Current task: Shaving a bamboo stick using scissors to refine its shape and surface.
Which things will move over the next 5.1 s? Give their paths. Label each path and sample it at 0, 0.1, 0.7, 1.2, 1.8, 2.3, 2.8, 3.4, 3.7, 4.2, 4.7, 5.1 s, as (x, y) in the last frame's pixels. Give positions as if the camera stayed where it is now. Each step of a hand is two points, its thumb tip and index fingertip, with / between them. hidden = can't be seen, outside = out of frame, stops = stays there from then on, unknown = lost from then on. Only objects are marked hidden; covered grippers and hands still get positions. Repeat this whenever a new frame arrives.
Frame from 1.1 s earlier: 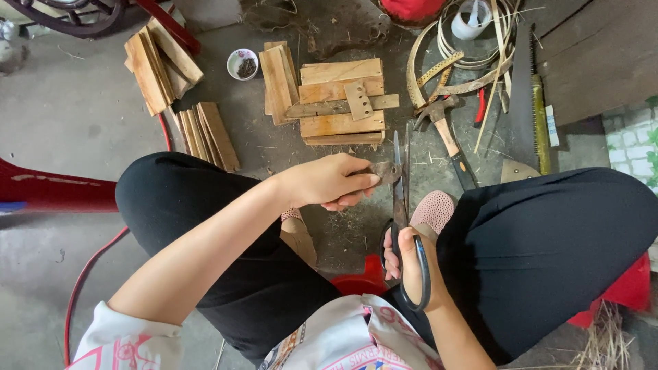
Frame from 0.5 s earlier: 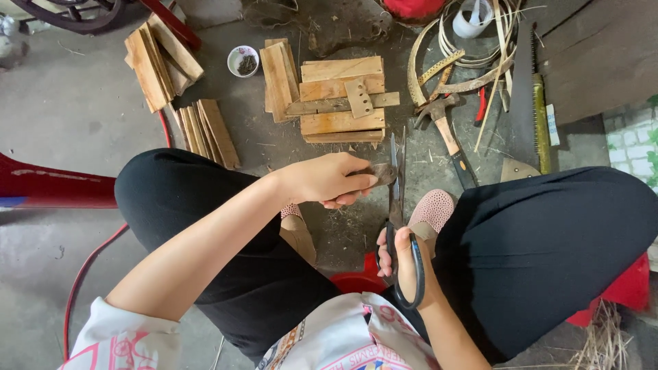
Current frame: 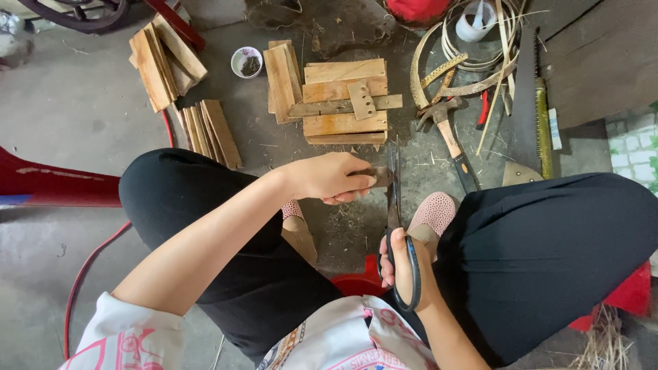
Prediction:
large black-handled scissors: (394, 214) (396, 213) (430, 198) (478, 164) (490, 154) (496, 160) (486, 160) (508, 178) (508, 168) (489, 166) (505, 170) (507, 174)
flat brown strip: (375, 177) (376, 175) (370, 180) (364, 167) (390, 186) (396, 190) (398, 188) (409, 191) (408, 183) (401, 185) (413, 170) (410, 170)
left hand: (369, 181)/(359, 198) (371, 181)/(361, 198) (360, 184)/(352, 204) (365, 186)/(366, 193) (364, 198)/(366, 195) (374, 203)/(375, 195) (381, 184)/(387, 182) (392, 177)/(400, 180) (386, 187)/(393, 179) (382, 185)/(387, 171) (331, 146)/(325, 152) (329, 153)/(319, 161)
right hand: (400, 228)/(384, 253) (401, 229)/(384, 251) (428, 217)/(412, 244) (410, 197)/(433, 199) (416, 182)/(443, 185) (420, 181)/(447, 186) (399, 186)/(432, 189) (407, 187)/(447, 195) (426, 180)/(458, 184) (419, 183)/(446, 187) (439, 177)/(462, 185) (438, 173)/(461, 186)

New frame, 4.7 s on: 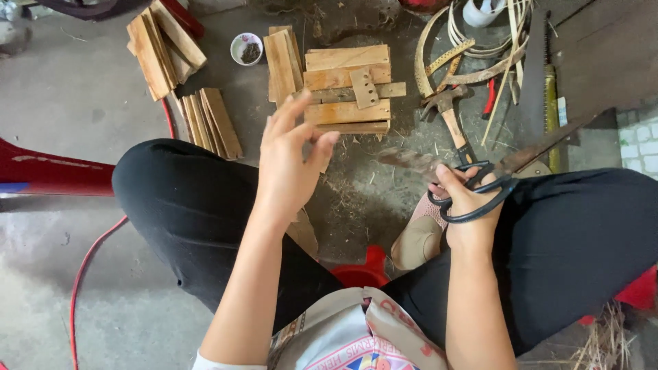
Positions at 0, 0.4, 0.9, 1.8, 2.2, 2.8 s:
large black-handled scissors: (511, 163) (512, 167) (506, 163) (505, 163) (504, 161) (533, 170)
flat brown strip: (416, 162) (414, 163) (411, 162) (405, 159) (403, 160) (419, 183)
left hand: (333, 137)/(327, 144) (332, 145)/(321, 153) (325, 168)/(326, 172) (402, 149)/(408, 156) (395, 149)/(401, 151) (374, 169)/(380, 176)
right hand: (443, 170)/(466, 178) (442, 166)/(465, 179) (439, 173)/(452, 178) (424, 171)/(452, 177) (417, 174)/(451, 178) (452, 194)/(472, 190)

